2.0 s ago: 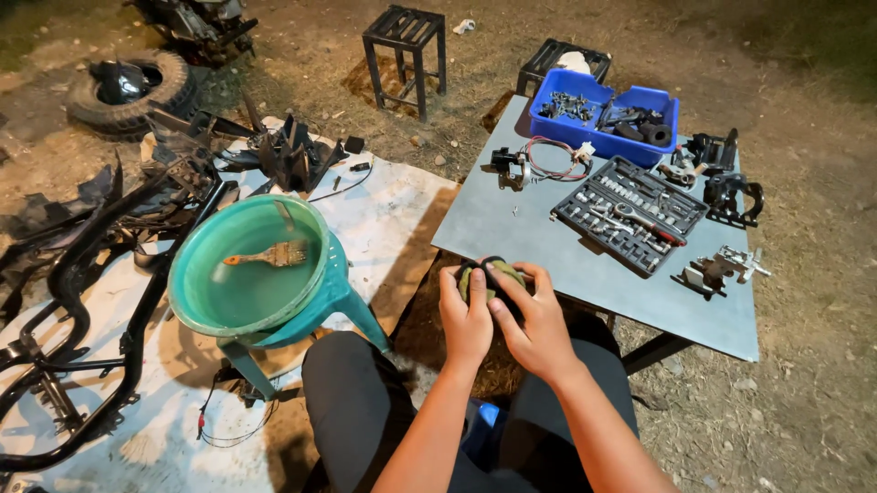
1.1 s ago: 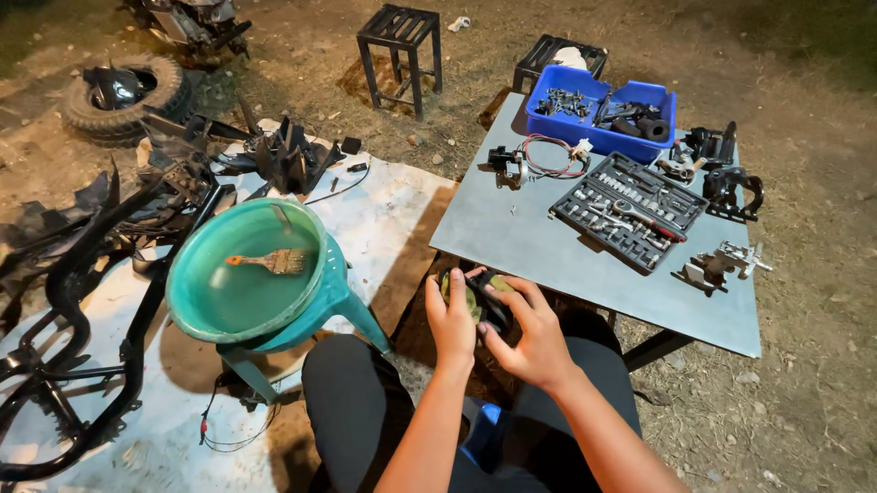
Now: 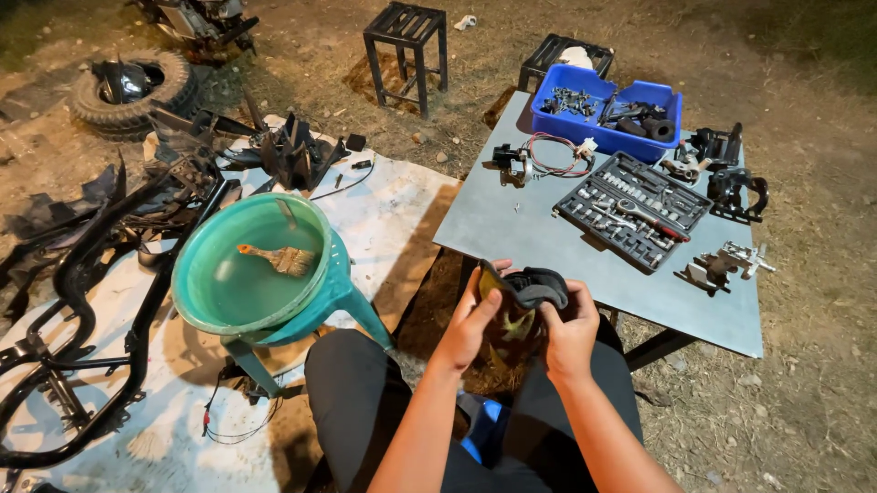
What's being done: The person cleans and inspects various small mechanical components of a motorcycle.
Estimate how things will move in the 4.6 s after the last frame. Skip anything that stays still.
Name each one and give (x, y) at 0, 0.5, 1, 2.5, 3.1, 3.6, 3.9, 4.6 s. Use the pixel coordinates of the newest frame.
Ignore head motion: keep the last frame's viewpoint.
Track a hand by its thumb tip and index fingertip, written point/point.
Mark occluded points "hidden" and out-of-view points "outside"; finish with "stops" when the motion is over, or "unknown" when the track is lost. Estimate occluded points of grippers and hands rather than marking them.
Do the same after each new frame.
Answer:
green and dark gray cloth: (521, 301) (531, 306) (544, 313) (537, 314) (531, 314) (525, 326) (523, 330) (535, 321)
small black plastic motorcycle part: (521, 282) (506, 294) (512, 294) (520, 291) (524, 296) (528, 295) (531, 296) (539, 300)
left hand: (498, 289)/(509, 263) (522, 329)/(493, 265) (531, 342)/(493, 272) (507, 315)/(509, 266) (514, 326)/(514, 275) (523, 321)/(515, 285) (523, 319)/(512, 289) (507, 290)/(505, 274)
right hand: (538, 300)/(551, 290) (541, 306)/(550, 289) (551, 321)/(559, 285) (552, 302)/(557, 275) (545, 308)/(543, 284) (541, 318)/(542, 294) (544, 324)/(542, 309) (556, 315)/(563, 294)

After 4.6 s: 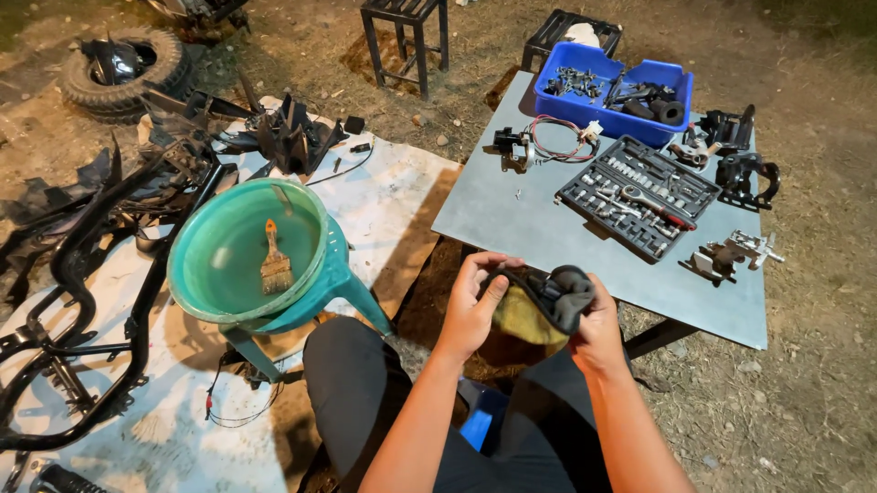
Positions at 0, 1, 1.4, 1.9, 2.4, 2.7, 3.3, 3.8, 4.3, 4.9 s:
green and dark gray cloth: (537, 308) (535, 305) (528, 311) (529, 309) (511, 296) (513, 291) (509, 293) (493, 307) (502, 310) (511, 313)
small black plastic motorcycle part: (541, 286) (526, 276) (522, 280) (517, 279) (501, 269) (506, 263) (503, 266) (483, 278) (496, 283) (506, 285)
left hand: (508, 277)/(507, 260) (490, 280)/(492, 265) (498, 292)/(501, 292) (497, 292)/(507, 281) (479, 273)/(476, 283) (476, 283)/(480, 277) (473, 280)/(478, 271) (443, 282)/(463, 261) (463, 275)/(463, 259) (481, 276)/(489, 295)
right hand: (559, 302)/(566, 281) (556, 295)/(561, 279) (546, 303)/(552, 296) (548, 298)/(553, 294) (523, 285)/(530, 279) (534, 273)/(539, 265) (530, 281)/(536, 268) (501, 299)/(521, 266) (509, 310)/(510, 265) (518, 314)/(514, 261)

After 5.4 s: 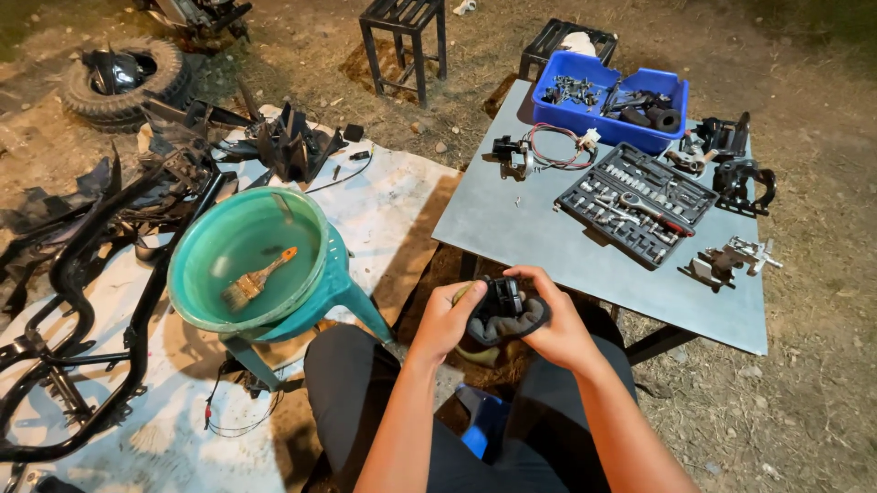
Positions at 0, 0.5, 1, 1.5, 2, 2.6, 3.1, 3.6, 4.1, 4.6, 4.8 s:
green and dark gray cloth: (504, 325) (498, 321) (505, 322) (507, 320) (511, 318) (514, 319) (516, 313) (519, 312) (514, 312) (507, 329) (515, 317)
small black plastic motorcycle part: (502, 297) (502, 294) (500, 293) (505, 290) (511, 286) (504, 291) (505, 286) (509, 286) (516, 285) (509, 300) (514, 289)
left hand: (482, 285)/(491, 296) (483, 280)/(469, 301) (473, 271)/(468, 301) (476, 274)/(482, 291) (477, 276)/(489, 284) (469, 275)/(483, 280) (469, 267)/(480, 276) (472, 273)/(480, 284) (451, 273)/(464, 279) (464, 275)/(485, 268) (469, 272)/(487, 266)
right hand: (501, 323)/(507, 276) (498, 317)/(511, 273) (505, 313)/(514, 275) (511, 310)/(520, 269) (514, 306)/(525, 264) (511, 314)/(520, 274) (509, 310)/(525, 264) (508, 311)/(526, 265) (526, 306)/(540, 265) (505, 327)/(513, 279) (520, 316)/(533, 268)

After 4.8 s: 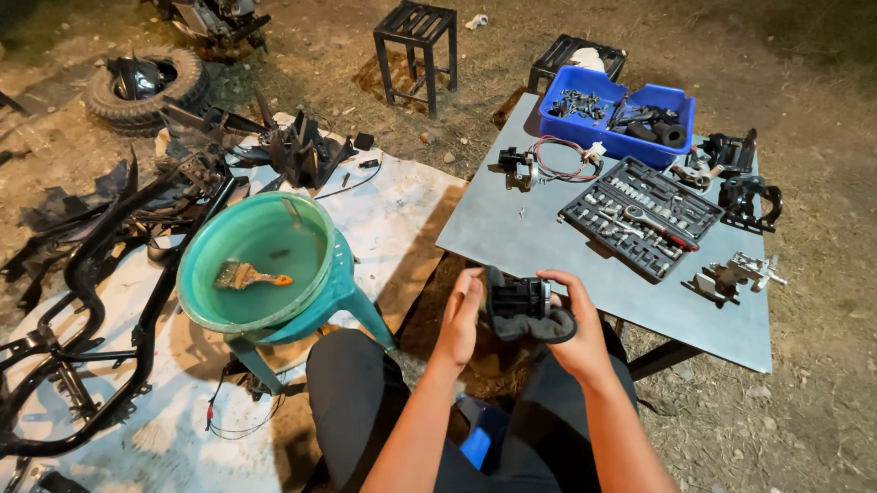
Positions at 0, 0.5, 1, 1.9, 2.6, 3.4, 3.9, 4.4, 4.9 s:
green and dark gray cloth: (521, 325) (519, 323) (528, 317) (515, 302) (520, 305) (516, 303) (508, 301) (501, 308) (509, 312)
small black plastic motorcycle part: (521, 297) (503, 286) (495, 282) (493, 296) (507, 301) (496, 299) (501, 295) (506, 291) (535, 295)
left hand: (476, 278)/(494, 273) (470, 276)/(485, 275) (477, 283)/(480, 297) (495, 297)/(488, 301) (509, 308)/(500, 305) (476, 287)/(487, 308) (473, 289)/(486, 309) (448, 302)/(479, 292) (471, 300)/(464, 290)
right hand: (526, 324)/(540, 277) (521, 321)/(538, 276) (555, 301)/(573, 306) (518, 313)/(512, 265) (518, 319)/(518, 270) (521, 300)/(520, 264) (504, 312)/(512, 264) (517, 302)/(535, 266) (543, 304)/(560, 274)

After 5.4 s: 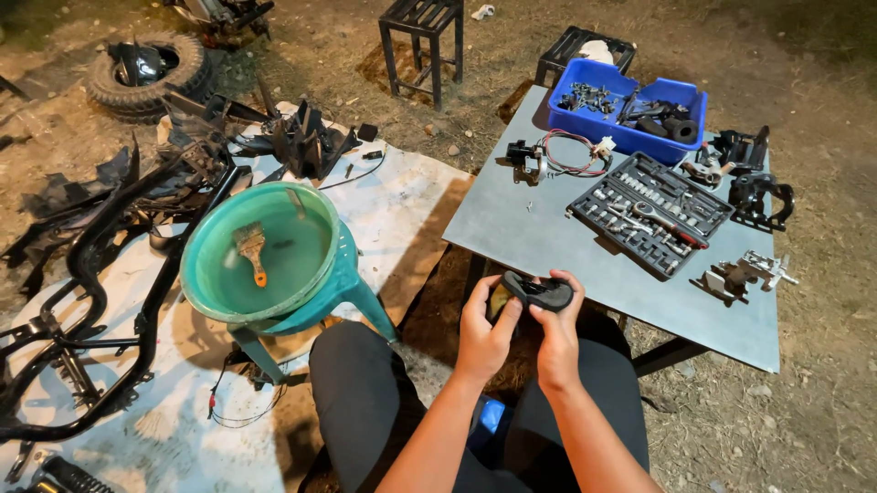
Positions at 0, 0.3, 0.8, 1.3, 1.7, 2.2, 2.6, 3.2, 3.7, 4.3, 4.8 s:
green and dark gray cloth: (529, 293) (509, 296) (508, 296) (516, 304) (519, 298) (517, 298) (517, 304) (525, 298) (536, 303) (536, 292) (536, 289)
left hand: (517, 299)/(511, 281) (476, 284)/(488, 294) (468, 278)/(482, 288) (485, 278)/(488, 298) (503, 281)/(505, 293) (485, 274)/(498, 280) (479, 276)/(489, 293) (499, 278)/(507, 292) (484, 273)/(498, 275) (494, 270)/(501, 285) (494, 267)/(508, 272)
right hand: (537, 310)/(556, 273) (510, 315)/(528, 279) (515, 305)/(525, 275) (527, 306)/(530, 278) (524, 315)/(525, 278) (524, 315)/(523, 278) (525, 319)/(531, 279) (533, 312)/(533, 271) (565, 297)/(571, 264) (547, 297)/(564, 264) (546, 294)/(554, 253)

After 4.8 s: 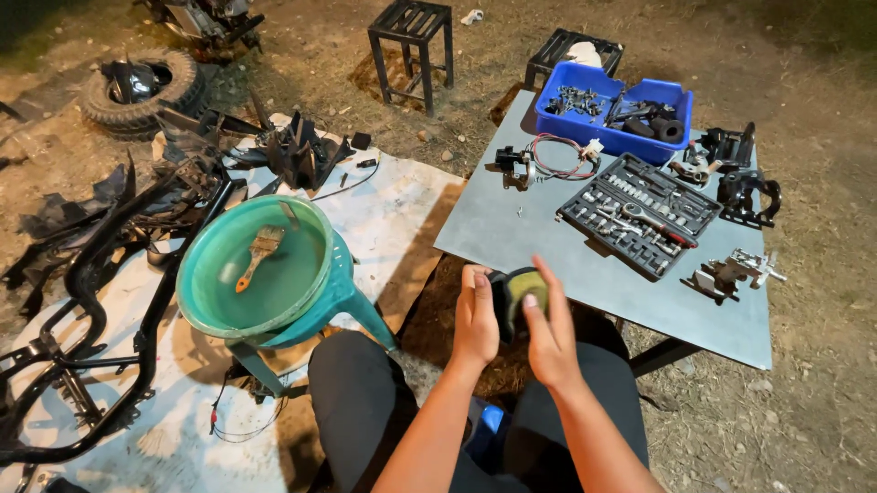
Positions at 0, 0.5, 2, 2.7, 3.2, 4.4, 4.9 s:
green and dark gray cloth: (519, 294) (520, 278) (530, 220) (526, 224) (523, 233) (552, 218) (567, 207)
small black plastic motorcycle part: hidden hidden (511, 205) (503, 191) (499, 190) (545, 173) (545, 173)
left hand: (478, 275)/(492, 278) (478, 263)/(487, 275) (522, 206)/(513, 200) (487, 184)/(497, 186) (499, 180)/(499, 190) (541, 221)/(547, 196) (538, 214)/(534, 201)
right hand: (529, 300)/(536, 259) (529, 280)/(535, 249) (542, 200)/(539, 193) (574, 215)/(566, 211) (545, 221)/(527, 216) (553, 221)/(554, 203) (597, 202)/(596, 186)

